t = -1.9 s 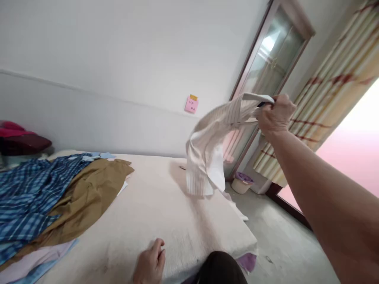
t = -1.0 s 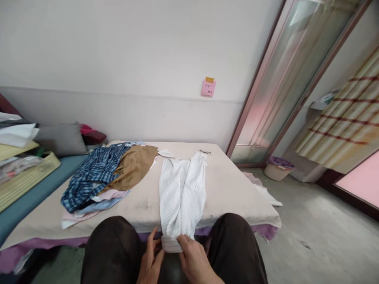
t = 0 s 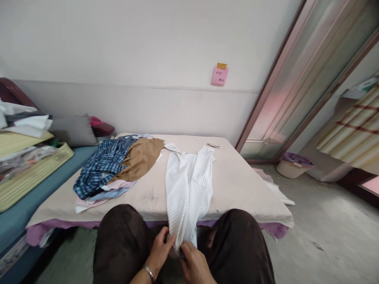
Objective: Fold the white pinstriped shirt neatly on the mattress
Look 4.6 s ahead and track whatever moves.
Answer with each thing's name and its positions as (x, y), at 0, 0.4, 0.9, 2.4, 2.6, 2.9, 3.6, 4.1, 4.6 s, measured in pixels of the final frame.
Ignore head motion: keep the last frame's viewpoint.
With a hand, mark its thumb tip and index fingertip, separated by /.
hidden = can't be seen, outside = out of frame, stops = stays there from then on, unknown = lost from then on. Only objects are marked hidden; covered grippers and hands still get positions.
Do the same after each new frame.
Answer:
white pinstriped shirt: (188, 188) (187, 188) (188, 189) (192, 176) (189, 173) (194, 188) (196, 140) (190, 155) (191, 157)
left hand: (176, 233)/(175, 235) (175, 232)/(175, 236) (174, 231)/(174, 236) (87, 157)/(88, 163) (50, 155)/(52, 157) (120, 134)/(124, 134) (140, 139)/(140, 139) (166, 169)/(167, 169) (171, 174)/(171, 176)
right hand: (185, 262)/(178, 253) (187, 245)/(183, 237) (197, 190)/(201, 194) (295, 161)/(292, 162) unknown

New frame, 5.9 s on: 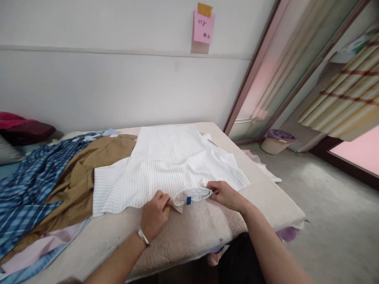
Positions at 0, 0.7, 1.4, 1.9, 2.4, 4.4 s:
white pinstriped shirt: (171, 162) (173, 174) (173, 176) (177, 178) (178, 176) (157, 172)
left hand: (166, 204)/(168, 205) (164, 234)/(173, 231) (165, 242)/(170, 238) (158, 211)/(152, 193) (153, 204)/(145, 187) (155, 214)/(152, 198)
right hand: (211, 197)/(209, 197) (225, 217)/(225, 219) (250, 182)/(250, 181) (205, 184)/(209, 172) (206, 183)/(210, 171) (97, 173)/(99, 172)

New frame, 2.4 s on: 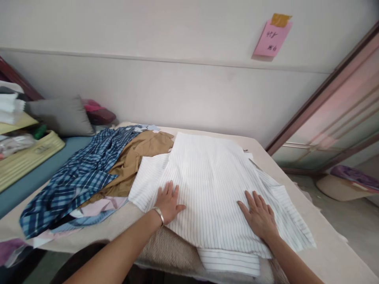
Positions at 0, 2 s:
white pinstriped shirt: (210, 185) (196, 176)
left hand: (183, 203)/(177, 185) (183, 214)/(181, 198)
right hand: (241, 204)/(247, 192) (146, 160)/(147, 160)

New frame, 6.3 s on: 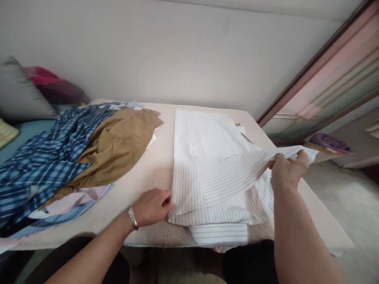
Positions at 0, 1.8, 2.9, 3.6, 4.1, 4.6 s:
left hand: (173, 205)/(168, 206) (185, 223)/(185, 198) (178, 209)/(185, 214) (177, 224)/(183, 219) (175, 221)/(182, 219) (197, 228)/(202, 211)

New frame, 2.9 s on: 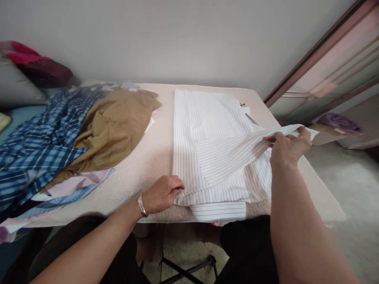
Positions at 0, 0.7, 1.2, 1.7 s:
left hand: (179, 189)/(185, 194) (178, 203)/(183, 198) (176, 200)/(183, 198) (197, 206)/(203, 191)
right hand: (277, 137)/(295, 126) (280, 138)/(299, 128) (290, 138)/(306, 133) (268, 111)/(279, 101)

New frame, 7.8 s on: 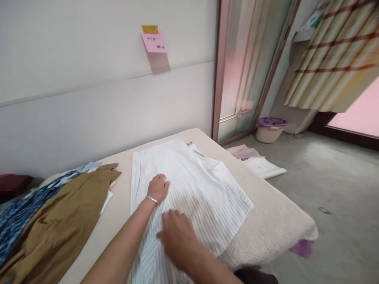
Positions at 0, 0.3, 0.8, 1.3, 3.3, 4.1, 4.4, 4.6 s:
white pinstriped shirt: (184, 193) (186, 201) (181, 203) (185, 192) (171, 200) (168, 202) (168, 201) (169, 197)
left hand: (168, 181)/(166, 178) (193, 173)/(191, 174) (192, 172)/(189, 174) (190, 156)/(185, 156) (173, 168)/(171, 162) (168, 168)/(166, 165) stops
right hand: (159, 237)/(164, 223) (232, 190)/(241, 187) (220, 195)/(217, 193) (213, 215)/(201, 207) unknown

